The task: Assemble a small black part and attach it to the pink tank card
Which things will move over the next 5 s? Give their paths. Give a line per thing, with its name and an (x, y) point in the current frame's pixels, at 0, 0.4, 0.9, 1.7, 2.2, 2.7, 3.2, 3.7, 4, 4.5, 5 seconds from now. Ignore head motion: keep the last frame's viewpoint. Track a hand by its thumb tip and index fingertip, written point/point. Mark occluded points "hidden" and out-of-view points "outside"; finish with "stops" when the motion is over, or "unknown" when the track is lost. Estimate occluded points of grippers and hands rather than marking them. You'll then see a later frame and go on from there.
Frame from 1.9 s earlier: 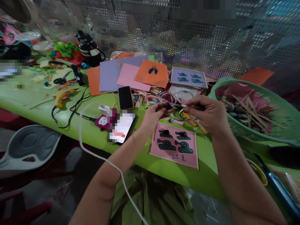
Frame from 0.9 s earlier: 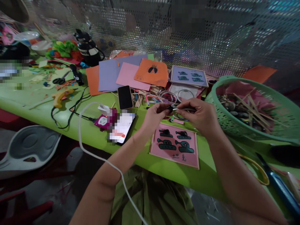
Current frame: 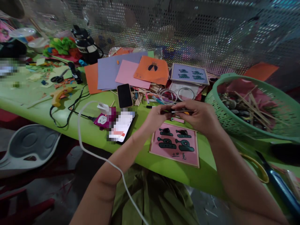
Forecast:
small black part: (169, 111) (169, 111) (170, 110) (173, 108) (173, 110) (176, 109) (175, 112) stops
white tape strip: (177, 112) (178, 112) (179, 111) (179, 110) (181, 110) (184, 110) (189, 105) (189, 103) (188, 105) stops
scissors with red and yellow handles: (252, 165) (252, 165) (252, 165) (252, 165) (252, 165) (252, 165) (252, 165) (253, 157) (253, 157) (202, 141) (195, 136)
left hand: (173, 115)/(179, 109) (173, 114)/(178, 111) (173, 113)/(177, 109) (175, 113)/(176, 106) (176, 115)/(173, 113) (176, 113)/(171, 112) (179, 111)/(173, 111) (177, 110)/(171, 111) (177, 111)/(171, 112) stops
right hand: (176, 112)/(171, 110) (175, 113)/(170, 110) (177, 112)/(172, 110) (177, 111)/(175, 111) (177, 111)/(175, 110) (182, 109)/(178, 106) (242, 160)/(236, 153) (248, 167)/(251, 157) (236, 163)/(239, 141) (196, 147)/(196, 130) (194, 140)/(194, 128)

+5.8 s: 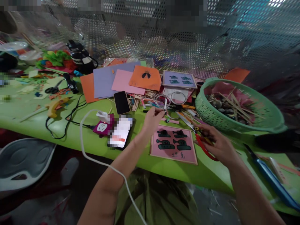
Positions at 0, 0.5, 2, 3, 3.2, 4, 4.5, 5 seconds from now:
white tape strip: (165, 104) (157, 105) hidden hidden hidden hidden hidden hidden
scissors with red and yellow handles: (198, 134) (226, 147) (231, 145) stops
left hand: (164, 112)/(162, 113) (154, 107)/(153, 108) (183, 121)/(178, 120) (181, 120)/(177, 119) (181, 119)/(177, 121) (183, 123)/(179, 119) (181, 119)/(177, 117) (182, 120)/(174, 119)
right hand: (195, 138)/(194, 127) (228, 150)/(225, 142) (183, 118)/(182, 128) (183, 118)/(182, 126) (183, 117)/(183, 126) (181, 118)/(182, 123) (182, 118)/(182, 121) (181, 121)/(178, 122)

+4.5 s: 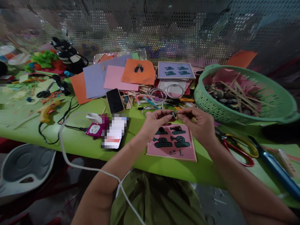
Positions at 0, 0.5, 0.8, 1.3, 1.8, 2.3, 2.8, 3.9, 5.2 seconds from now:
small black part: (174, 116) (173, 117) (173, 117) (174, 117) (174, 116) (171, 116) (173, 115) (174, 122) (166, 141)
left hand: (176, 116)/(173, 114) (176, 118)/(169, 116) (176, 118)/(170, 116) (177, 118)/(172, 116) (177, 119)/(173, 116) (172, 115)/(170, 113) (175, 117)/(173, 115) (177, 118)/(177, 115) (169, 111)/(169, 109)
right hand: (177, 115)/(177, 117) (176, 118)/(173, 119) (177, 118)/(174, 120) (179, 119)/(176, 122) (180, 118)/(179, 121) (176, 134)/(177, 140) (181, 125)/(185, 126) (176, 128)/(176, 125) (168, 141)/(167, 140)

